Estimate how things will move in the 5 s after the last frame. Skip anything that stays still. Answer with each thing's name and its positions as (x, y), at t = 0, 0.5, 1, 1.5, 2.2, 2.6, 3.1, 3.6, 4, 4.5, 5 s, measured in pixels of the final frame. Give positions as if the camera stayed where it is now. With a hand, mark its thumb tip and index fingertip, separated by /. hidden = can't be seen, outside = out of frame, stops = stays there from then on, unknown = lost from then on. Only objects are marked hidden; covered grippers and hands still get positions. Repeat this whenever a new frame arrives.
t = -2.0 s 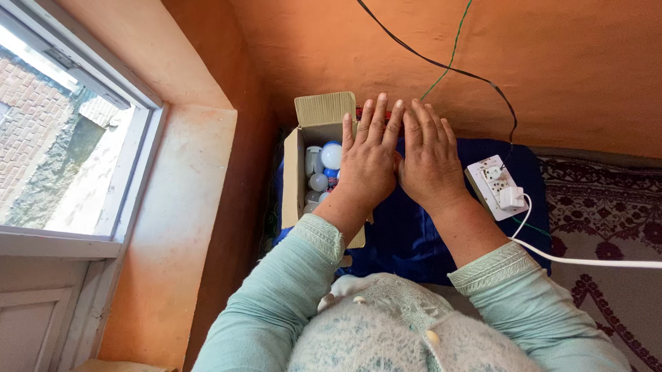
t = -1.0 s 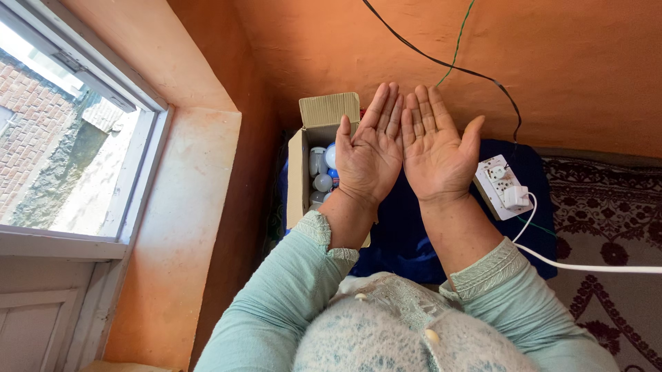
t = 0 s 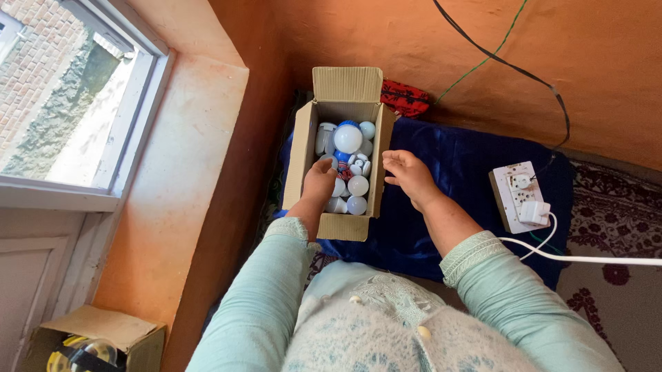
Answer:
cardboard box of light bulbs: (341, 160) (341, 160) (341, 160) (348, 160) (338, 170) (334, 174) (331, 191) stops
white four-blade folding LED bulb: (359, 164) (359, 164) (359, 164) (359, 164) (359, 164) (359, 164) (350, 173) (350, 174) (387, 195) (471, 254) (488, 256)
small dark red patterned cloth: (343, 172) (351, 168) (359, 163) (351, 205) (341, 215) (337, 221) (382, 195) (387, 202) (404, 209) (458, 253) (472, 264)
left hand: (335, 169)/(331, 158) (343, 171)/(343, 155) (348, 158)/(347, 143) (305, 192)/(294, 175) (294, 216)/(292, 202) (306, 196)/(295, 171) (338, 189)/(345, 180) (339, 183)/(344, 179) (365, 206)/(375, 198) (458, 278)/(477, 246) (472, 245)/(460, 209)
right hand: (385, 159)/(383, 154) (369, 162)/(365, 160) (367, 163)/(366, 151) (348, 232)/(348, 205) (343, 229)/(339, 224) (336, 234)/(338, 226) (373, 194)/(377, 189) (381, 200)/(386, 193) (413, 197)/(404, 190) (480, 242)/(455, 222) (508, 284)/(488, 236)

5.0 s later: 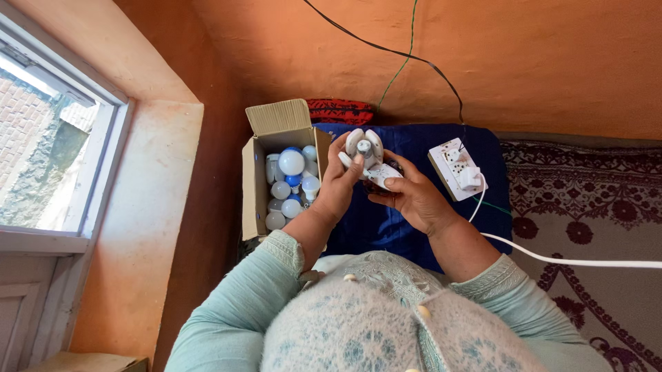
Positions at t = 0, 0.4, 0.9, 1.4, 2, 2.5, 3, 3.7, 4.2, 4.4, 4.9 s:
white four-blade folding LED bulb: (365, 155) (364, 158) (361, 161) (350, 147) (372, 155) (357, 143) (362, 143) (356, 146) (370, 159) (372, 157) (352, 135)
small dark red patterned cloth: (381, 186) (398, 168) (396, 172) (414, 143) (390, 164) (389, 140) (397, 128) (412, 107) (376, 124) (391, 112) (360, 153)
left hand: (361, 156)/(353, 134) (350, 148)/(350, 136) (349, 144)/(351, 132) (327, 139)/(344, 129) (359, 145)/(357, 135) (323, 129)/(347, 135) (354, 139)/(363, 148) (346, 142)/(357, 145) (364, 155)/(369, 156) (362, 153)/(370, 154) (337, 135)/(352, 141)
right hand: (390, 179)/(380, 153) (392, 171)/(382, 152) (402, 162)/(393, 155) (423, 146)/(415, 141) (382, 148)/(374, 141) (397, 154)/(388, 141) (380, 148)/(395, 119) (423, 109)/(417, 104) (376, 139)/(372, 119) (393, 121)/(392, 111) (365, 150)/(366, 140)

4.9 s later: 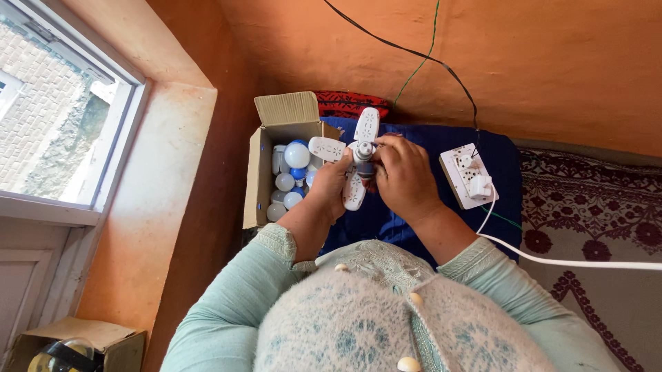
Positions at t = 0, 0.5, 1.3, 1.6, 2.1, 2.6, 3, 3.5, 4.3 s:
white four-blade folding LED bulb: (362, 154) (367, 158) (372, 168) (373, 170) (362, 162) (373, 148) (374, 151) (384, 151) (367, 156)
small dark red patterned cloth: (370, 168) (379, 169) (412, 140) (383, 146) (380, 158) (376, 171) (373, 181) (395, 164) (389, 153)
left hand: (347, 148)/(363, 154) (355, 152)/(368, 159) (364, 157)/(371, 147) (370, 162)/(377, 158) (360, 155)/(367, 148) (370, 154)/(374, 138) (361, 154)/(371, 135) (376, 177)/(372, 134) (351, 146)/(367, 147)
right hand: (376, 165)/(377, 156) (384, 167)/(386, 157) (422, 120)/(415, 129) (393, 142)/(385, 124) (367, 173)/(367, 156) (366, 170)/(375, 168) (387, 152)/(367, 170) (379, 162)/(394, 156) (390, 159)/(394, 143)

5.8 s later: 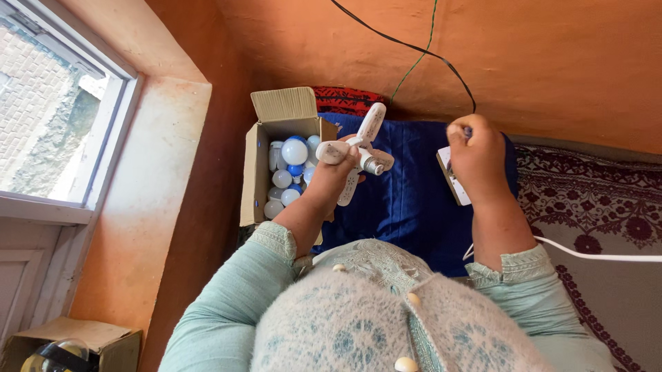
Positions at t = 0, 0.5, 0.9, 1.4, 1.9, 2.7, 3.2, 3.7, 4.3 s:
white four-blade folding LED bulb: (361, 155) (371, 168) (377, 177) (373, 177) (363, 170) (352, 156) (352, 153) (365, 156) (365, 158)
small dark red patterned cloth: (465, 133) (391, 137) (401, 133) (414, 129) (425, 125) (375, 155) (380, 150) (381, 175) (358, 178)
left hand: (356, 149)/(361, 138) (362, 152)/(370, 153) (371, 162)/(378, 157) (367, 161)/(373, 155) (356, 153)/(368, 149) (339, 145)/(351, 135) (338, 143)/(348, 131) (344, 147)/(362, 139) (327, 146)/(361, 141)
right hand: (449, 125)/(453, 126) (406, 134)/(397, 131) (388, 136)/(384, 117) (380, 152)/(374, 128) (418, 121)/(428, 115) (373, 172)/(371, 155) (377, 170)/(377, 153) (370, 177)/(379, 168) (362, 195)/(358, 185)

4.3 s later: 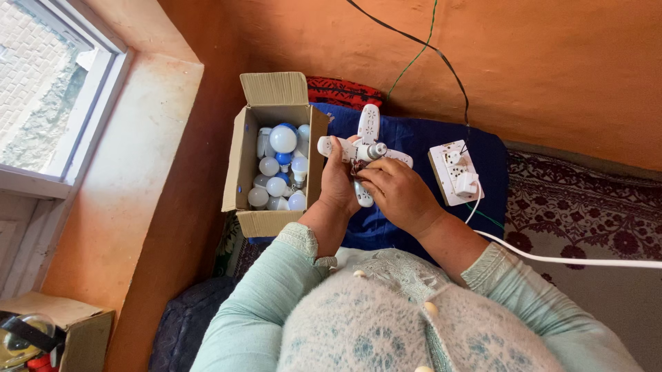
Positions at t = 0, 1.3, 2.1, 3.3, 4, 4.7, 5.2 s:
white four-blade folding LED bulb: (367, 151) (368, 162) (373, 162) (374, 164) (376, 167) (378, 178) (374, 171)
small dark red patterned cloth: (360, 168) (390, 159) (408, 161) (385, 155) (388, 157) (389, 164) (446, 142)
left hand: (330, 135)/(364, 133) (320, 141)/(360, 139) (334, 145)/(371, 134) (379, 157)/(384, 151) (378, 162)/(384, 150) (385, 186)/(379, 145) (388, 184)/(375, 144)
right hand: (362, 187)/(360, 176) (389, 168)/(395, 162) (407, 155)/(406, 151) (377, 186)/(382, 166) (390, 166)/(394, 161) (385, 169)/(389, 158) (441, 141)/(441, 139)

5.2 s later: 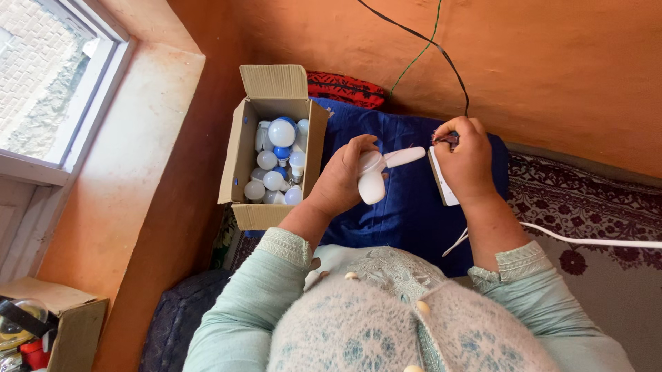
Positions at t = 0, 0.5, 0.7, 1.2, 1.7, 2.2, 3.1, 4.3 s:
white four-blade folding LED bulb: (372, 165) (374, 168) (372, 166) (362, 163) (365, 169) (363, 161) (349, 150) (353, 146)
small dark red patterned cloth: (446, 138) (426, 153) (430, 147) (452, 128) (374, 163) (380, 160) (389, 155) (373, 143)
left hand: (386, 179)/(374, 138) (382, 180)/(379, 144) (381, 178)/(378, 142) (366, 152)/(362, 139) (358, 143)/(383, 153) (364, 151)/(366, 149) (316, 135)/(347, 132) (318, 130)/(352, 127)
right hand: (441, 137)/(441, 135) (406, 154)/(406, 150) (413, 147)/(421, 149) (427, 122)/(454, 111) (366, 166)/(371, 154) (370, 177)/(370, 161) (400, 139)/(387, 146) (382, 158)/(376, 135)

